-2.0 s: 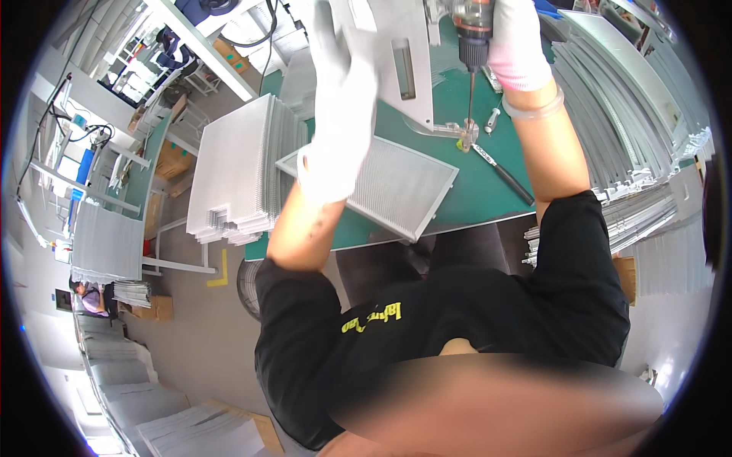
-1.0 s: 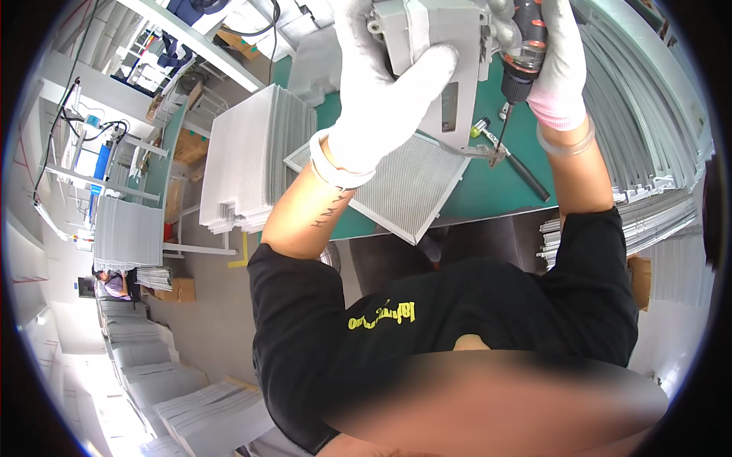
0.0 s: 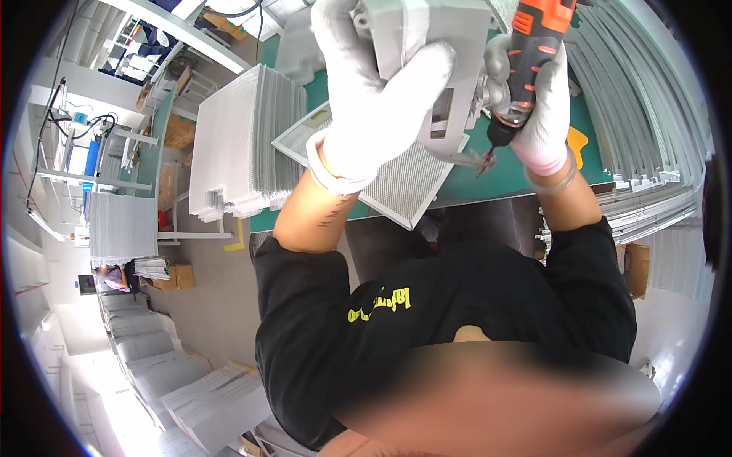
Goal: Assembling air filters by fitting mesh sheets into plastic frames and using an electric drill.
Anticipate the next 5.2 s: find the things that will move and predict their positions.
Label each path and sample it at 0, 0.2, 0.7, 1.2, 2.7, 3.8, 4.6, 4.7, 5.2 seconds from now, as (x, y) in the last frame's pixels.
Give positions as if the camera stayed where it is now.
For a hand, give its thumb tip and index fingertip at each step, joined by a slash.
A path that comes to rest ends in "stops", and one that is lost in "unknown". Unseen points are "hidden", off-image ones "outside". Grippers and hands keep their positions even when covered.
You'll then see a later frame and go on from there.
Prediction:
orange electric drill with grey screw feeder: (467, 63) (479, 77) (478, 80) (498, 73) (488, 84) (465, 40) (468, 39) (467, 40) (470, 35)
left hand: (394, 74)/(414, 53) (431, 99)/(387, 24) (438, 108)/(382, 28) (477, 113)/(404, 14) (471, 122)/(423, 49) (489, 57)/outside (500, 66)/(382, 2) stops
right hand: (573, 52)/(511, 26) (588, 28)/outside (605, 57)/(590, 26) (599, 42)/(549, 11) (564, 35)/outside (502, 111)/(498, 97) (490, 124)/(499, 119) (495, 123)/(509, 122) (513, 114)/(500, 99)

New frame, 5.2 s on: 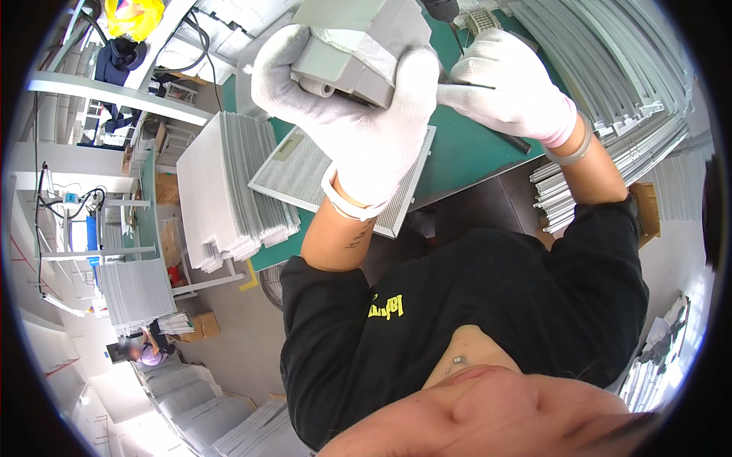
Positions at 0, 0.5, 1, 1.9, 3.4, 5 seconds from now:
orange electric drill with grey screw feeder: (377, 37) (379, 39) (349, 40) (358, 54) (326, 52) (344, 54)
left hand: (423, 55)/(282, 36) (381, 53)/(266, 43) (324, 64)/(246, 52) (347, 72)/(254, 56) outside outside
right hand: (463, 98)/(443, 87) (460, 101)/(466, 95) (518, 87)/(513, 75) (534, 207)/(542, 207) outside outside

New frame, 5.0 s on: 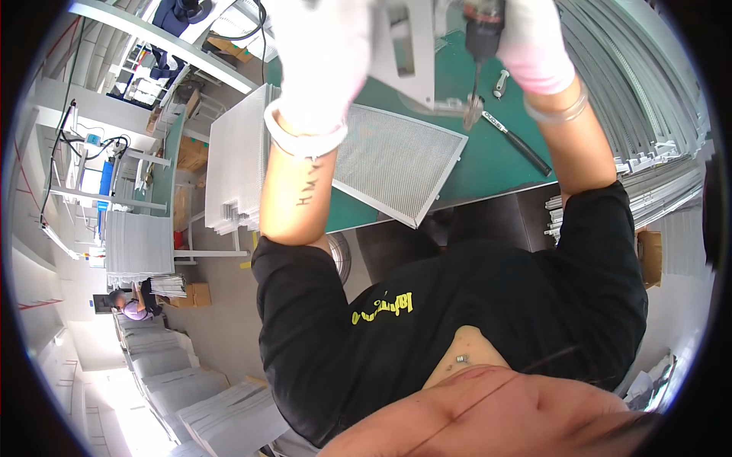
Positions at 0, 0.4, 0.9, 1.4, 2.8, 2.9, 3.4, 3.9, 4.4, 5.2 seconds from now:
orange electric drill with grey screw feeder: (423, 40) (457, 41) (506, 83) (518, 98) (485, 96) (486, 97) (477, 97) (474, 98) (471, 97) (487, 115)
left hand: outside (390, 10)/outside (479, 128)/(475, 40) (519, 176)/(522, 112) (479, 124)/(480, 86) (478, 118)/(478, 86) (482, 116)/(473, 88) (481, 123)/(471, 92) (471, 120)/(463, 91) (472, 132)/(474, 102)
right hand: outside outside (530, 37)/(475, 34) (529, 52)/(488, 27) (590, 113)/(565, 89) (603, 122)/(580, 80) (476, 164)/(492, 116) (478, 162)/(487, 124) (539, 123)/(536, 96) (487, 144)/(490, 155)

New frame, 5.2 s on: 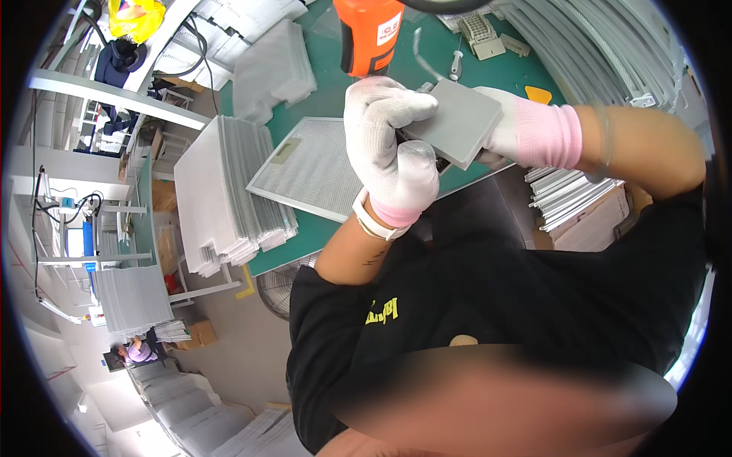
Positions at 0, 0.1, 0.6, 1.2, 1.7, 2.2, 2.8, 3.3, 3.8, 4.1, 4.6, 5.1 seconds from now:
orange electric drill with grey screw feeder: (440, 112) (434, 116) (405, 107) (410, 93) (408, 90) (400, 74) (398, 77) (399, 72) (402, 73) (400, 74) (409, 78) (405, 88)
left hand: (427, 136)/(422, 102) (435, 144)/(420, 102) (382, 110)/(355, 101) (437, 154)/(428, 112) (442, 146)/(425, 105) (433, 137)/(320, 43) (422, 124)/(363, 34) (428, 123)/(325, 43) (433, 132)/(331, 54) (429, 132)/(326, 56) (435, 135)/(346, 63) (434, 141)/(346, 74)
right hand: (447, 143)/(453, 153) (442, 143)/(445, 153) (436, 132)/(456, 137) (439, 116)/(459, 126) (439, 125)/(459, 129) (422, 110)/(442, 128) (436, 99)/(438, 137) (435, 78)/(434, 118) (435, 80)/(428, 115) (421, 97)/(428, 125) (429, 92)/(432, 127) (423, 103)/(433, 142)

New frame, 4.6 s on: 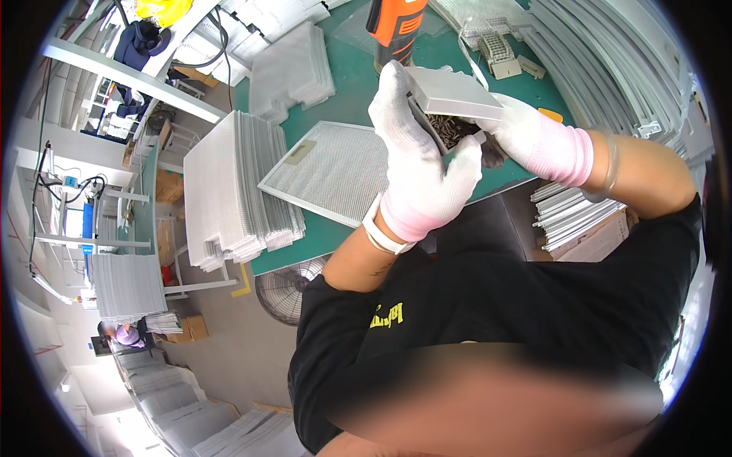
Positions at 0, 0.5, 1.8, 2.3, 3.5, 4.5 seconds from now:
orange electric drill with grey screw feeder: (439, 91) (434, 101) (437, 108) (440, 110) (433, 112) (434, 123)
left hand: (457, 149)/(382, 70) (456, 154)/(382, 81) (451, 159)/(393, 94) (451, 161)/(398, 92) (447, 166)/(432, 118) (455, 165)/(435, 118)
right hand: (458, 107)/(455, 141) (450, 117)/(454, 155) (454, 113)/(447, 146) (458, 117)/(450, 152) (472, 133)/(458, 164) (449, 117)/(439, 101)

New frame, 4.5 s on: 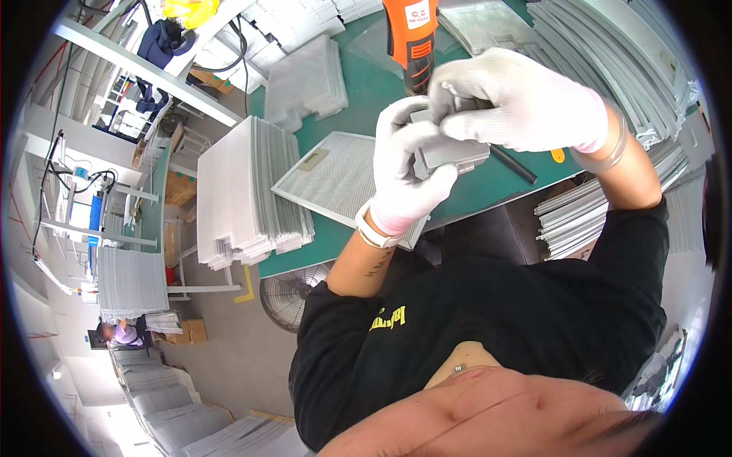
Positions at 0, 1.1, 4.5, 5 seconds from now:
framed mesh air filter: (343, 181) (343, 181) (347, 128) (345, 122)
left hand: (459, 172)/(442, 127) (437, 172)/(418, 137) (447, 126)/(430, 116) (453, 123)/(449, 108)
right hand: (454, 125)/(445, 111) (463, 147)/(426, 84) unknown

